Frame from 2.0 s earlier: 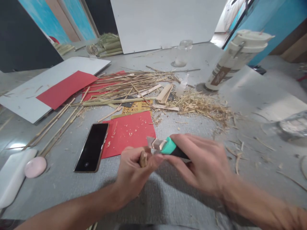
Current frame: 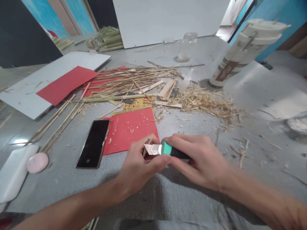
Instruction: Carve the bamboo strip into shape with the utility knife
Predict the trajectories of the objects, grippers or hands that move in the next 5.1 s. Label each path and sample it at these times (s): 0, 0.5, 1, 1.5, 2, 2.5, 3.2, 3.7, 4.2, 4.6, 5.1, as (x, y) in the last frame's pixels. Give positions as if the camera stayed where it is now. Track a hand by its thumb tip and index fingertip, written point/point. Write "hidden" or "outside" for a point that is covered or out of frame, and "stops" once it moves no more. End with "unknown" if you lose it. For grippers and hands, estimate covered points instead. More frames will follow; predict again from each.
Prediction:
short pointed bamboo strip: (145, 153) (145, 153) (148, 146) (148, 142) (147, 144) (147, 145) (148, 142) (147, 144) (149, 146) (149, 146) (149, 143)
green and black utility knife: (174, 151) (174, 154) (174, 148) (178, 141) (175, 145) (175, 146) (174, 143) (174, 145) (178, 155) (182, 160) (181, 156)
left hand: (171, 154)/(156, 157) (166, 149)/(153, 158) (162, 140)/(154, 154) (157, 134)/(154, 147) (162, 138)/(157, 142) (161, 140)/(156, 142) (160, 135)/(150, 146) (159, 138)/(152, 148) (167, 146)/(151, 151) (164, 145)/(154, 152) (164, 140)/(148, 151)
right hand: (163, 157)/(163, 151) (164, 158)/(165, 153) (165, 154)/(172, 151) (169, 142)/(171, 143) (166, 149)/(169, 147) (166, 150)/(168, 148) (166, 145)/(173, 149) (166, 148)/(172, 149) (161, 161)/(177, 167) (165, 172)/(179, 179) (162, 157)/(178, 173)

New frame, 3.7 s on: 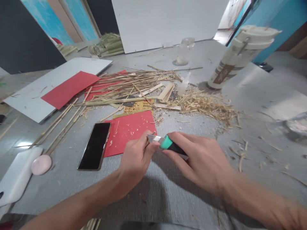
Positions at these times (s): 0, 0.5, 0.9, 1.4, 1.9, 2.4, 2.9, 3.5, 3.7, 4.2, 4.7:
short pointed bamboo strip: (146, 146) (148, 147) (148, 148) (148, 145) (142, 143) (144, 149) (145, 149) (146, 149) (148, 148) (152, 156) (154, 156)
green and black utility knife: (173, 146) (176, 156) (179, 161) (179, 157) (194, 132) (187, 137) (185, 135) (179, 135) (183, 133) (181, 141) (182, 143)
left hand: (158, 140)/(151, 150) (164, 147)/(150, 153) (162, 147)/(153, 153) (162, 142)/(148, 153) (155, 131)/(149, 148) (153, 132)/(150, 148) (154, 133)/(151, 148) (152, 135)/(154, 147) (153, 132)/(155, 144) (161, 139)/(161, 146) (158, 141)/(161, 154)
right hand: (165, 150)/(171, 151) (160, 162)/(175, 168) (163, 172)/(176, 180) (160, 158)/(177, 174) (180, 124)/(192, 144) (170, 131)/(182, 147) (169, 132)/(180, 145) (174, 127)/(175, 140) (171, 128)/(179, 138) (167, 141)/(177, 145) (169, 154)/(177, 146)

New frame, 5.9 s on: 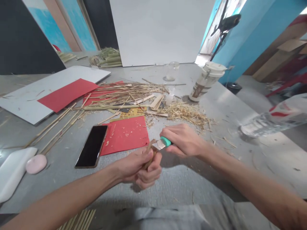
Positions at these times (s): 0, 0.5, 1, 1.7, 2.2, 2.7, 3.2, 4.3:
short pointed bamboo strip: (149, 160) (166, 206) (141, 177) (139, 174) (152, 177) (139, 179) (145, 180) (139, 174)
green and black utility knife: (170, 141) (181, 113) (171, 153) (170, 148) (171, 145) (169, 159) (169, 151) (169, 156)
left hand: (155, 150)/(148, 170) (171, 205)/(167, 226) (142, 158)/(149, 169) (140, 158)/(144, 170) (154, 180)/(158, 198) (146, 160)/(148, 174) (151, 167)/(152, 181) (146, 162)/(147, 175)
right hand: (166, 152)/(165, 145) (173, 118)/(178, 122) (162, 168)/(170, 156) (163, 162)/(171, 152) (163, 151)/(171, 143) (161, 179)/(168, 162) (160, 169)/(169, 154) (160, 175)/(170, 160)

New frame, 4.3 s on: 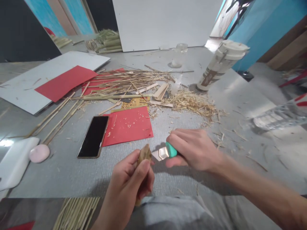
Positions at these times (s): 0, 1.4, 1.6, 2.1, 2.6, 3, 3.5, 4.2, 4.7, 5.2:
short pointed bamboo strip: (142, 167) (147, 178) (147, 180) (146, 175) (148, 158) (137, 149) (138, 153) (137, 151) (140, 155) (133, 157)
green and black utility knife: (176, 149) (190, 117) (189, 117) (187, 120) (169, 138) (164, 145) (163, 148) (164, 145) (165, 145) (194, 109)
left hand: (150, 155)/(151, 168) (153, 151)/(150, 182) (153, 153)/(149, 182) (145, 150)/(155, 176) (159, 154)/(159, 162) (143, 146)/(143, 157) (144, 151)/(147, 160) (142, 153)/(145, 150) (144, 155)/(149, 156) (136, 160)/(143, 163)
right hand: (166, 170)/(176, 154) (180, 119)/(188, 123) (179, 118)/(188, 123) (168, 119)/(182, 130) (151, 142)/(159, 151) (154, 149)/(162, 152) (151, 152)/(163, 155) (150, 157)/(162, 145) (152, 155)/(162, 144) (179, 110)/(187, 114)

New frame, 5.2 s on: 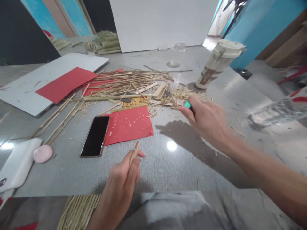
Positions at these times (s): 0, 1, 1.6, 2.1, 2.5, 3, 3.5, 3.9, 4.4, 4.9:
short pointed bamboo strip: (134, 156) (140, 170) (140, 171) (141, 168) (142, 167) (145, 166) (138, 162) (140, 162) (137, 161) (142, 161)
green and black utility knife: (191, 107) (169, 143) (171, 152) (170, 152) (183, 126) (172, 147) (168, 147) (166, 142) (165, 146) (167, 142)
left hand: (137, 158)/(144, 161) (143, 165)/(145, 177) (147, 163)/(148, 171) (145, 163)/(151, 179) (147, 167)/(152, 171) (151, 168)/(157, 174) (144, 156)/(147, 167) (144, 159)/(149, 167) (142, 156)/(145, 163) (145, 158)/(152, 165)
right hand: (177, 108)/(185, 113) (157, 150)/(168, 140) (161, 174)/(169, 152) (160, 175)/(167, 152) (173, 132)/(180, 129) (161, 150)/(172, 141) (153, 159)/(166, 149) (154, 148)/(166, 142) (150, 157)/(163, 147) (154, 153)/(168, 144)

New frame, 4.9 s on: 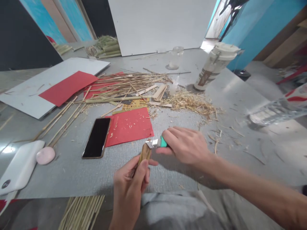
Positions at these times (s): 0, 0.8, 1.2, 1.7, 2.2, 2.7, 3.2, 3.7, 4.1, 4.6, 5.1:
short pointed bamboo strip: (143, 160) (135, 157) (145, 169) (149, 172) (142, 161) (148, 162) (143, 164) (151, 183) (140, 165) (139, 163) (145, 155)
green and black utility knife: (167, 142) (163, 141) (186, 111) (168, 138) (168, 137) (170, 135) (168, 144) (185, 104) (167, 145) (184, 108) (169, 127)
left hand: (146, 157)/(153, 165) (138, 154)/(143, 159) (148, 164)/(155, 169) (157, 159)/(159, 164) (147, 155)/(153, 164) (156, 171)/(163, 186) (147, 160)/(153, 174) (152, 179)/(157, 192) (144, 164)/(150, 177) (143, 164)/(151, 177) (149, 153)/(155, 167)
right hand: (155, 152)/(168, 144) (149, 149)/(162, 144) (173, 110)/(186, 120) (153, 147)/(159, 148) (156, 141)/(165, 143) (162, 133)/(171, 132) (155, 152)/(169, 147) (170, 110)/(182, 115) (154, 157)/(167, 148) (170, 104)/(182, 114) (162, 115)/(166, 133)

